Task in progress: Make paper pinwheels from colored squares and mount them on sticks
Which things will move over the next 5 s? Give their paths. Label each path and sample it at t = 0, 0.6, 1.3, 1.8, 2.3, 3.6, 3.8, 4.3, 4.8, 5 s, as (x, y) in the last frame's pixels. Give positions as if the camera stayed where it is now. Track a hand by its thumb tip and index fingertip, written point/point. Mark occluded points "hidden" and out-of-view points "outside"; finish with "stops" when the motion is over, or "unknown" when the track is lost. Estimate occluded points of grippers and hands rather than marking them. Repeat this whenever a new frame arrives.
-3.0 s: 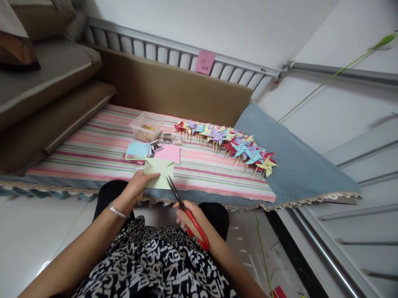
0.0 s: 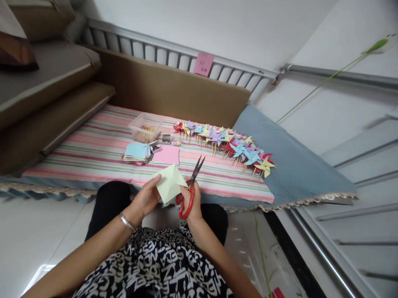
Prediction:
light green paper square (pinwheel): (170, 184) (158, 178) (159, 180) (159, 180) (155, 177) (157, 179) stops
red-handled scissors: (190, 185) (186, 209) (184, 216) (184, 216) (186, 217) (185, 215) stops
left hand: (164, 175)/(170, 175) (160, 177)/(159, 174) (161, 179)/(160, 176) (160, 179)/(159, 176) (156, 177)/(154, 175) (158, 178)/(157, 177) (160, 179)/(159, 176) stops
right hand: (181, 185)/(185, 180) (176, 210)/(174, 203) (174, 216)/(174, 219) (174, 217)/(175, 219) (177, 215)/(177, 219) (174, 214)/(177, 221) (173, 214)/(176, 219) (172, 218)/(173, 217) stops

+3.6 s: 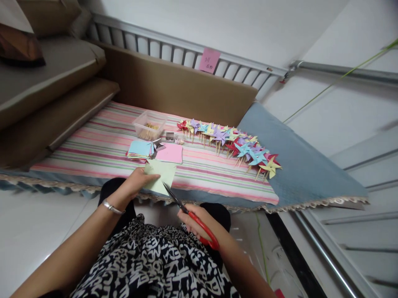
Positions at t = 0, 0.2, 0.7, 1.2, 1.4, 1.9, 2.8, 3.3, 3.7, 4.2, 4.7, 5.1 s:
light green paper square (pinwheel): (160, 177) (162, 177) (162, 178) (163, 178) (163, 178) (162, 178) (171, 194) (166, 181) (156, 178) (157, 181) stops
red-handled scissors: (188, 214) (188, 213) (186, 214) (187, 214) (187, 214) (186, 214) (192, 185) (189, 186) (188, 214) stops
left hand: (162, 176)/(160, 175) (164, 177)/(162, 174) (165, 177)/(163, 174) (165, 178)/(164, 175) (165, 178)/(163, 176) (164, 177)/(162, 176) (171, 191)/(172, 190) (168, 179)/(168, 173) (159, 179)/(159, 175) (160, 181)/(161, 177) stops
right hand: (178, 213)/(180, 219) (177, 213)/(179, 218) (176, 216)/(176, 216) (176, 216)/(177, 216) (176, 216)/(177, 218) (181, 220)/(177, 216) (183, 190)/(183, 179) (180, 188)/(183, 177) (180, 217)/(177, 209) (177, 219)/(176, 216) stops

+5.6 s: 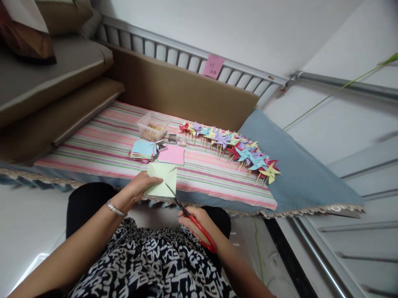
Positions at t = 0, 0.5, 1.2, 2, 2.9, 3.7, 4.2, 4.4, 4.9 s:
light green paper square (pinwheel): (162, 180) (157, 170) (168, 147) (161, 147) (158, 143) (161, 148) (161, 147) (161, 148) (161, 153)
red-handled scissors: (189, 215) (208, 197) (206, 161) (191, 152) stops
left hand: (165, 181)/(165, 176) (158, 171)/(159, 168) (165, 146)/(169, 145) (162, 147)/(164, 146) (158, 143)/(162, 142) (160, 146)/(163, 147) (159, 145)/(163, 146) (161, 147)/(163, 146) (161, 152)/(163, 150)
right hand: (179, 219)/(178, 218) (203, 201)/(202, 196) (209, 170)/(210, 167) (190, 154)/(193, 151) (161, 154)/(157, 153) (162, 152)/(162, 153) (163, 150)/(164, 152) (163, 150)/(164, 152) (163, 150)/(169, 144)

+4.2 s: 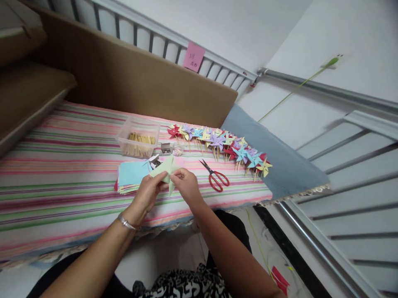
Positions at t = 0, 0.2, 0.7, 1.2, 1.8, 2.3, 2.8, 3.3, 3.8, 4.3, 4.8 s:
light green paper square (pinwheel): (168, 173) (168, 173) (170, 180) (169, 177) (167, 178) (168, 178) (169, 179) (171, 179) (178, 194) (178, 184) (174, 182)
left hand: (169, 173)/(170, 170) (172, 175)/(169, 170) (172, 181)/(170, 175) (170, 177)/(168, 178) (169, 179)/(168, 176) (171, 182)/(170, 182) (173, 182)/(172, 181) (171, 183)/(170, 182) (175, 198)/(174, 197) (177, 182)/(173, 176) (176, 180)/(175, 178)
right hand: (171, 175)/(172, 177) (170, 176)/(171, 178) (173, 178)/(176, 164) (173, 175)/(176, 165) (180, 190)/(174, 189) (173, 185)/(173, 186) (174, 183)/(175, 186) (179, 178)/(182, 171) (178, 195)/(174, 188) (181, 183)/(180, 174) (175, 180)/(177, 172)

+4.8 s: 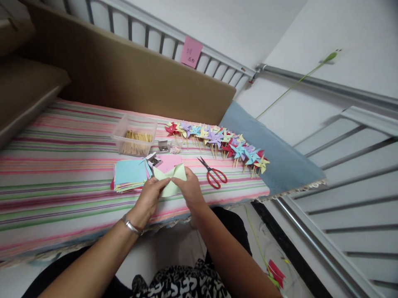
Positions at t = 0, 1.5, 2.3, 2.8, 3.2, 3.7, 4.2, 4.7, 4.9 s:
light green paper square (pinwheel): (171, 180) (166, 179) (166, 180) (166, 181) (170, 187) (174, 181) (168, 179) (163, 178) (163, 179)
left hand: (173, 178)/(171, 176) (168, 180)/(167, 178) (170, 181)/(161, 184) unknown
right hand: (172, 177)/(174, 169) (172, 186)/(170, 186) (171, 183)/(171, 184) (171, 184)/(172, 181) (176, 188)/(168, 173) (177, 181)/(176, 169) (170, 177)/(175, 170) (178, 189)/(172, 178) (181, 192)/(170, 183)

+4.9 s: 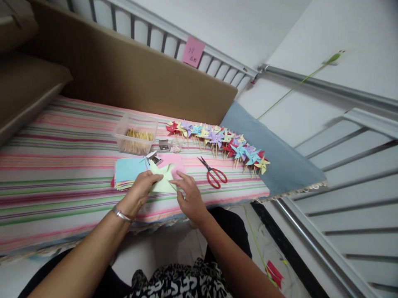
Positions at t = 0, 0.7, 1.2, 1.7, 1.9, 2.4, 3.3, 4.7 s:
light green paper square (pinwheel): (164, 177) (166, 178) (165, 178) (166, 179) (167, 178) (168, 180) (127, 144) (148, 150)
left hand: (166, 176)/(164, 176) (170, 179)/(165, 181) (170, 180)/(164, 183) (170, 180)/(169, 179) (169, 178)/(168, 177) (171, 180)/(170, 180) (134, 145)/(127, 149) (151, 148)/(148, 148)
right hand: (181, 191)/(170, 181) (170, 182)/(171, 182) (171, 182)/(170, 183) (171, 182)/(170, 183) (177, 176)/(177, 174) (172, 181)/(175, 184) (172, 155)/(169, 155) (166, 161)/(164, 161)

